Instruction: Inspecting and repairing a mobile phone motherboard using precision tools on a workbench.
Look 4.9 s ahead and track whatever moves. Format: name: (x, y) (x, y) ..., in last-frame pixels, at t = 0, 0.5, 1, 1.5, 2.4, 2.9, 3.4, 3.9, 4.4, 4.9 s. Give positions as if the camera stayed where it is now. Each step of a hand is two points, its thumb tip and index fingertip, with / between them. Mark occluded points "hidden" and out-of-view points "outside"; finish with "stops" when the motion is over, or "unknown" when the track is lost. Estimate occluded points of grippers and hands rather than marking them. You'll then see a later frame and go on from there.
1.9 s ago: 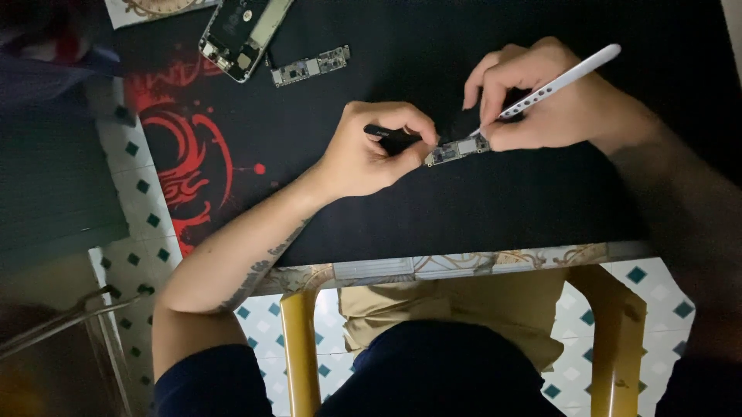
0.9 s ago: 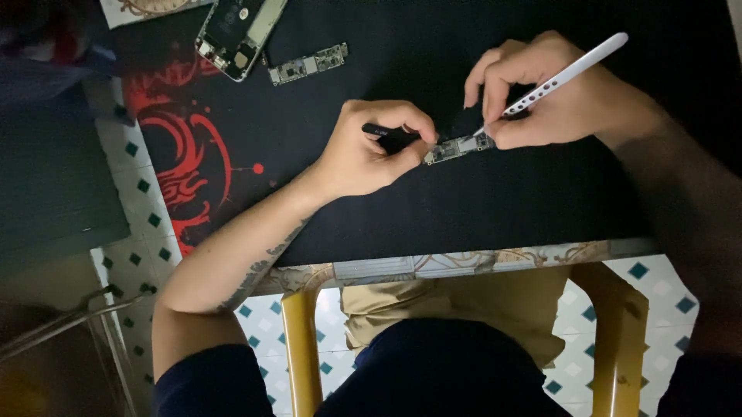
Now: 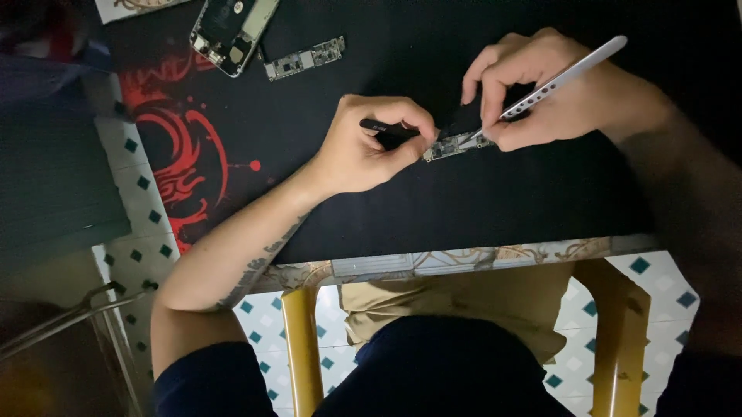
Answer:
silver perforated tweezers: (546, 89) (548, 81) (545, 79) (549, 79) (547, 77) (545, 80) (545, 76) (547, 79) (544, 81) (560, 52)
right hand: (493, 140)/(493, 128) (487, 129)/(492, 121) (485, 131)/(492, 119) (486, 129)/(492, 120) (483, 126)/(490, 115) (486, 129)/(489, 119) (487, 129)/(490, 118) (484, 127)/(491, 118) (484, 128)/(493, 120) (482, 74)/(476, 67)

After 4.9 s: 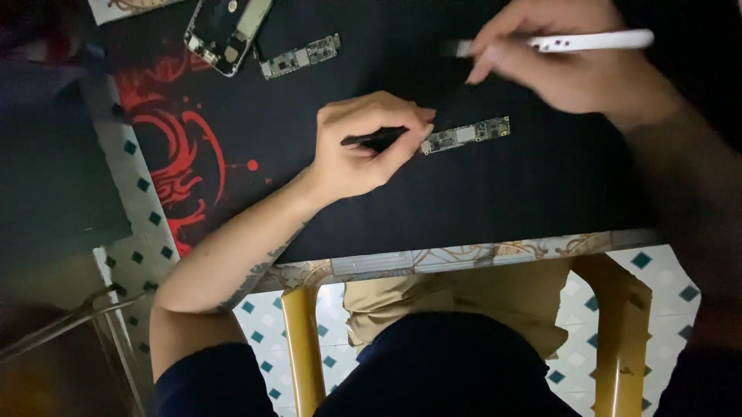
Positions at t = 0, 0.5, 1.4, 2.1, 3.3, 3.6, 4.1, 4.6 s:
silver perforated tweezers: (556, 44) (512, 60) (493, 73) (488, 87) (505, 54) (497, 61) (492, 65) (489, 67)
black tweezers: (385, 134) (401, 160) (391, 144) (397, 141) (414, 158) (412, 160) (415, 155) (416, 153)
L-shaped phone motherboard with gold contacts: (466, 134) (466, 134) (450, 139) (454, 129) (458, 127) stops
left hand: (426, 129)/(423, 135) (436, 152)/(439, 152) (429, 133)/(436, 131) (437, 136)/(446, 131) (453, 166)/(459, 148) (454, 168)/(447, 158) (459, 156)/(461, 144) (462, 155)/(465, 143)
right hand: (477, 68)/(472, 61) (472, 100)/(464, 43) (452, 98)/(442, 63) (458, 88)/(444, 68) (478, 105)/(486, 87) (481, 114)/(478, 97) stops

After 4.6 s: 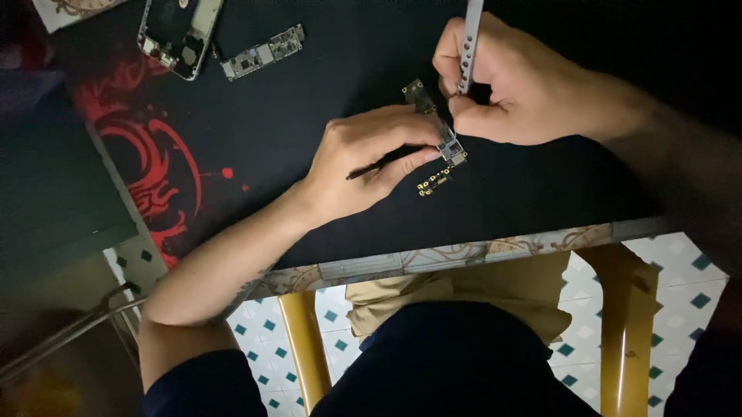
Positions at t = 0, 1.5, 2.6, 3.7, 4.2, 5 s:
silver perforated tweezers: (470, 52) (467, 38) (469, 46) (466, 39) (469, 35) (472, 32)
right hand: (461, 100)/(457, 86) (455, 94)/(456, 84) (454, 95)/(457, 90) (450, 91)/(454, 87) stops

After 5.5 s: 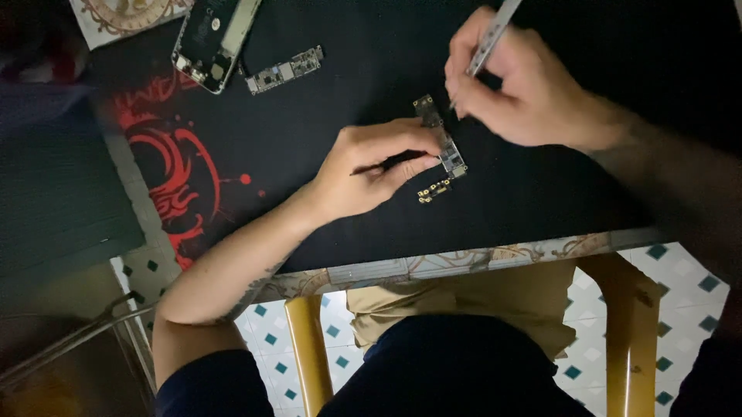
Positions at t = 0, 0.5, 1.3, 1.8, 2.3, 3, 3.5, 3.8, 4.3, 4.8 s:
silver perforated tweezers: (488, 44) (477, 62) (472, 70) (475, 69) (475, 70) (474, 71) (474, 66) (482, 59) stops
left hand: (436, 165)/(439, 156) (430, 152)/(429, 155) (426, 151)/(426, 153) stops
right hand: (448, 84)/(452, 76) (445, 113)/(458, 107) (440, 116)/(451, 111) (440, 114)/(450, 109) (440, 111)/(450, 108) (443, 110)/(452, 108) (443, 110)/(453, 106) (443, 107)/(453, 106) (447, 104)/(454, 103) (449, 103)/(456, 103)

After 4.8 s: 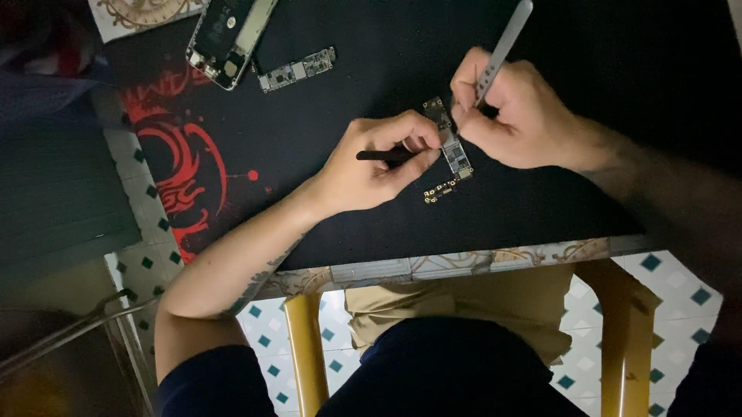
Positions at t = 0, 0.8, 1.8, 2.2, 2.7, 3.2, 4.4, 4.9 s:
silver perforated tweezers: (494, 65) (464, 101) (480, 154) (472, 160) (497, 100) (544, 39) (560, 97) (556, 106)
black tweezers: (397, 155) (369, 142) (351, 133) (357, 127) (381, 149) (380, 151) (390, 167) (401, 164)
L-shaped phone motherboard with gold contacts: (449, 140) (447, 142) (466, 155) (453, 152) (448, 145) (448, 145) (449, 140) (453, 139)
left hand: (438, 152)/(435, 152) (404, 112)/(412, 107) (381, 108)/(390, 105) (391, 103)/(392, 104) (407, 124)/(420, 111) (415, 128)/(426, 120) (429, 159)/(440, 164) (438, 160)/(447, 161)
right hand: (459, 108)/(467, 108) (434, 138)/(434, 85) (446, 153)/(446, 144) (433, 173)/(433, 154) (473, 80)/(471, 64) (485, 53)/(500, 48) (474, 135)/(495, 123) (478, 141)/(502, 132)

